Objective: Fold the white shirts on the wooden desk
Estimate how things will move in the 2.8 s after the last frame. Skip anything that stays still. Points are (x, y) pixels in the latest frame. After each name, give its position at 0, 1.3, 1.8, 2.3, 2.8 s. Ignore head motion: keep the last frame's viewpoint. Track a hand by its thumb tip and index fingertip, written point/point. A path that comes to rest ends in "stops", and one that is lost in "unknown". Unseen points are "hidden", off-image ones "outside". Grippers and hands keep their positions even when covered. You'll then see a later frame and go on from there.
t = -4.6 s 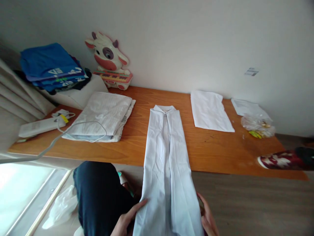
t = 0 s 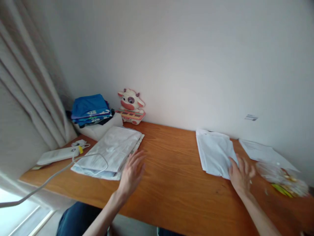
white pinstriped shirt: (110, 151) (172, 204) (174, 194) (171, 213) (173, 211)
left hand: (144, 166)/(147, 158) (156, 229)/(156, 203) (161, 167)/(162, 162) outside (160, 213)/(157, 222)
right hand: (231, 168)/(228, 158) (187, 177)/(190, 165) (188, 169)/(186, 155) outside (190, 222)/(189, 211)

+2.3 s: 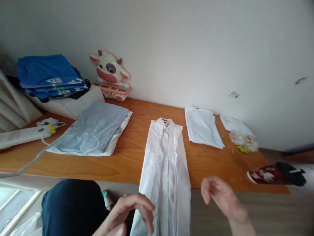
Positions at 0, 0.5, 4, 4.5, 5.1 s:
left hand: (127, 229)/(150, 208) (154, 175)/(152, 181) (149, 206)/(154, 201) (140, 179)/(138, 166) (115, 173)/(118, 160)
right hand: (232, 194)/(205, 183) (179, 177)/(178, 170) (139, 223)/(139, 204) (187, 188)/(184, 184) (186, 195)/(185, 191)

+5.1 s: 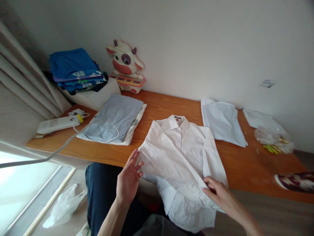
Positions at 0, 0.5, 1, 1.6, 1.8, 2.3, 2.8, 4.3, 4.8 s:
left hand: (134, 162)/(136, 150) (142, 157)/(142, 148) (143, 158)/(139, 150) (158, 153)/(163, 145) (159, 139)/(159, 130) (161, 137)/(158, 126) (166, 129)/(162, 119) (164, 132)/(165, 123) (162, 130)/(164, 126)
right hand: (203, 191)/(202, 187) (162, 139)/(160, 131) (155, 128)/(149, 125) (157, 122)/(153, 118) (177, 133)/(174, 130) (198, 193)/(205, 185) (218, 184)/(220, 184) (233, 186)/(240, 178) (131, 235)/(118, 228)

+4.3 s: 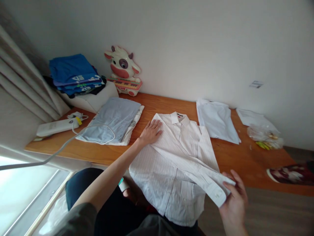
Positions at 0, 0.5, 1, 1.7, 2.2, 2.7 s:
left hand: (161, 132)/(162, 124) (159, 129)/(161, 126) (129, 181)/(131, 177) unknown
right hand: (225, 180)/(232, 172) (130, 226)/(117, 219) outside/(104, 234) (170, 162)/(167, 157) (204, 193)/(214, 193) (209, 203)/(206, 202)

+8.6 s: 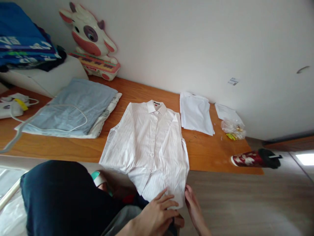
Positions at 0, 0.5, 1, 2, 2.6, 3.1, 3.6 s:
white pinstriped shirt: (151, 152) (151, 151) (149, 159) (150, 158) (150, 158) (153, 160) (156, 158)
left hand: (175, 221)/(182, 218) (110, 170)/(100, 164) (109, 186)/(105, 190) (100, 211)/(94, 195) unknown
right hand: (183, 191)/(179, 185) (180, 189)/(179, 182) (183, 197)/(181, 198) (167, 173)/(166, 171) (119, 119)/(121, 116) (150, 121)/(145, 110) (147, 119)/(145, 111)

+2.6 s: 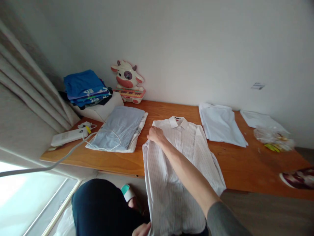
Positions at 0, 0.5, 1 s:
right hand: (149, 135)/(150, 132) (175, 135)/(169, 126) (172, 133)/(170, 126)

